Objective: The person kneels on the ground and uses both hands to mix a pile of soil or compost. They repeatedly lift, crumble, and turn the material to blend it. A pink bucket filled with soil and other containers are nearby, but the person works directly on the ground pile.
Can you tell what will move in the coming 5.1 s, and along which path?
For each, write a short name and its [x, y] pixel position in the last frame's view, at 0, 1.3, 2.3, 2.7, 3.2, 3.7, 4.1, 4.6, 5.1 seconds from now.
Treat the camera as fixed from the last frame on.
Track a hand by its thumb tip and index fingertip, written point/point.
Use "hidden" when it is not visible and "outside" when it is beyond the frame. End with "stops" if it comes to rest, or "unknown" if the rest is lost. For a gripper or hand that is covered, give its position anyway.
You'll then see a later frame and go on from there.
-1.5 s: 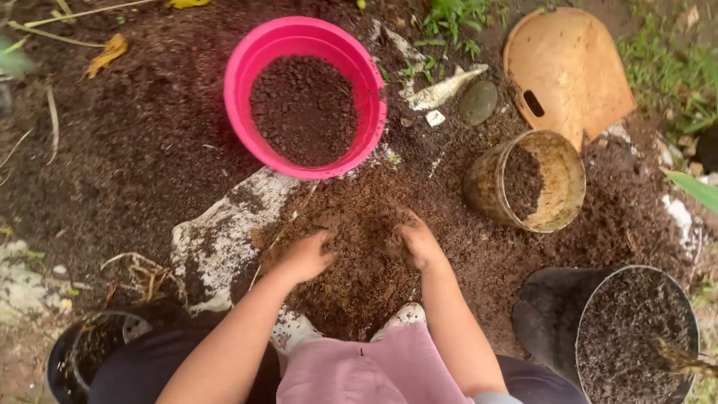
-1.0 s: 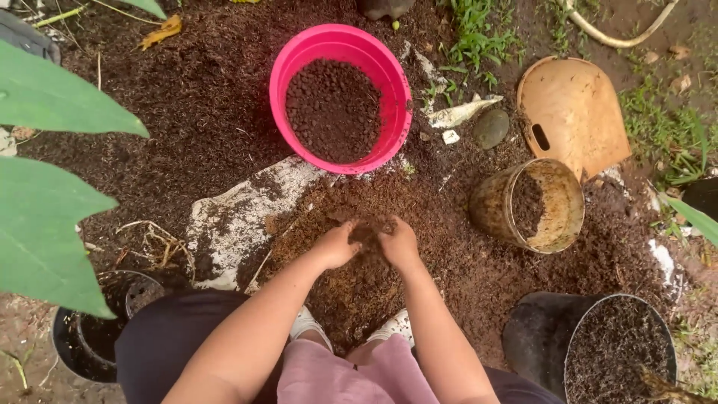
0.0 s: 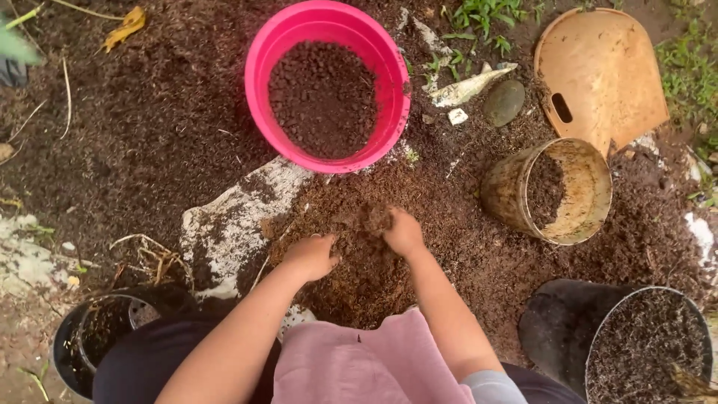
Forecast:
pile of brown soil and compost mix: [357, 252] [369, 250] [362, 276] [355, 325] [366, 266] [357, 274] [346, 284] [346, 261] [361, 270]
left hand: [337, 265]/[332, 245] [340, 263]/[335, 243] [343, 261]/[340, 242] [333, 253]/[332, 240] [353, 248]/[352, 235] [370, 254]/[376, 247] [305, 262]/[308, 250] [99, 267]/[71, 230] [342, 308]/[346, 274]
right hand: [386, 233]/[383, 215] [420, 222]/[432, 213] [397, 253]/[408, 237] [394, 261]/[398, 240] [403, 264]/[405, 259] [400, 259]/[399, 244] [394, 279]/[403, 255] [394, 279]/[399, 265] [389, 291]/[392, 278]

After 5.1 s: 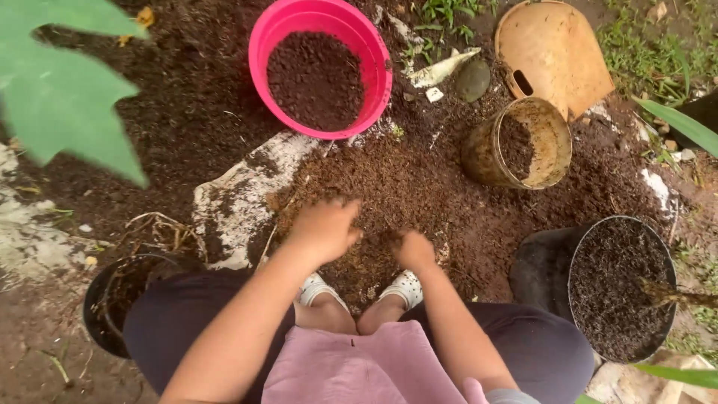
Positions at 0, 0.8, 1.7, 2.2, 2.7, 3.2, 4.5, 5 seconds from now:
pile of brown soil and compost mix: [365, 219] [359, 190] [366, 212] [365, 207] [364, 209] [348, 203] stops
left hand: [355, 234]/[354, 210] [339, 224]/[339, 210] [369, 224]/[367, 209] [376, 231]/[374, 215] [380, 214]/[376, 205] [386, 217]/[388, 218] [395, 221]/[387, 222] [389, 212]/[387, 221]
right hand: [391, 247]/[392, 238] [360, 229]/[373, 197] [388, 203]/[409, 192] [403, 213]/[413, 197] [397, 204]/[408, 191] [394, 221]/[408, 183] [442, 191]/[413, 178] [433, 188]/[407, 172]

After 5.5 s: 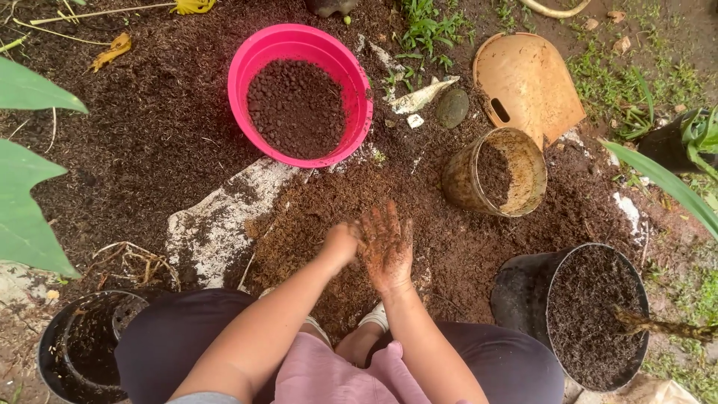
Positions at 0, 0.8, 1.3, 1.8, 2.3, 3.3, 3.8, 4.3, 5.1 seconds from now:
left hand: [358, 233]/[357, 241] [374, 234]/[372, 240] [355, 220]/[348, 225] [378, 225]/[377, 234] [377, 235]/[366, 231] [365, 234]/[367, 229] [372, 275]/[370, 240] [368, 254]/[382, 233] [329, 204]/[366, 217]
right hand: [414, 219]/[390, 202] [416, 222]/[387, 202] [401, 224]/[376, 208] [439, 219]/[403, 199] [420, 222]/[380, 202] [390, 225]/[387, 224] [364, 232]/[358, 244] [386, 219]/[385, 231] [337, 237]/[336, 226]

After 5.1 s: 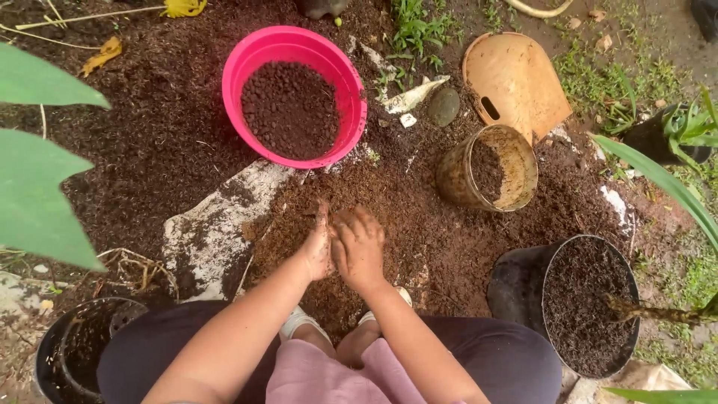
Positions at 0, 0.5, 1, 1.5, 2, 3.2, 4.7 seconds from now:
pile of brown soil and compost mix: [325, 236] [325, 236] [325, 236] [325, 236] [325, 236] [337, 242] [341, 247]
left hand: [328, 203]/[364, 215] [340, 217]/[368, 235] [324, 197]/[364, 204] [340, 205]/[357, 211] [336, 200]/[358, 211] [326, 197]/[326, 182] [297, 240]/[298, 207]
right hand: [337, 235]/[335, 225] [369, 229]/[374, 231] [382, 224]/[386, 217] [354, 238]/[358, 238] [364, 236]/[368, 239] [341, 279]/[330, 255] [390, 201]/[400, 187]

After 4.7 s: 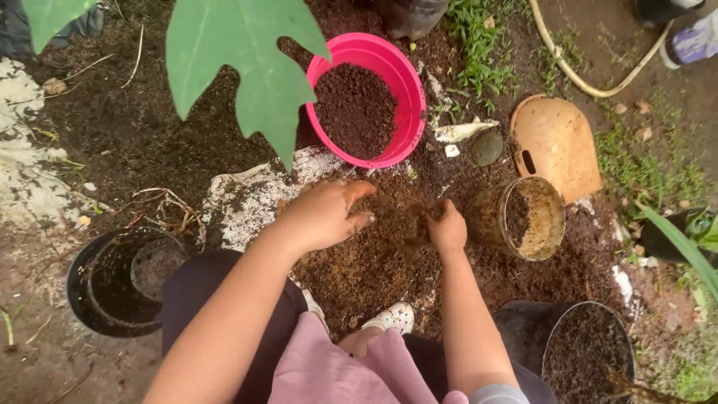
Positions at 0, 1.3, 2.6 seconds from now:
left hand: [364, 218]/[367, 192] [355, 211]/[348, 194] [349, 204]/[351, 192]
right hand: [424, 218]/[436, 208] [437, 209]/[443, 204] [409, 252]/[406, 250]

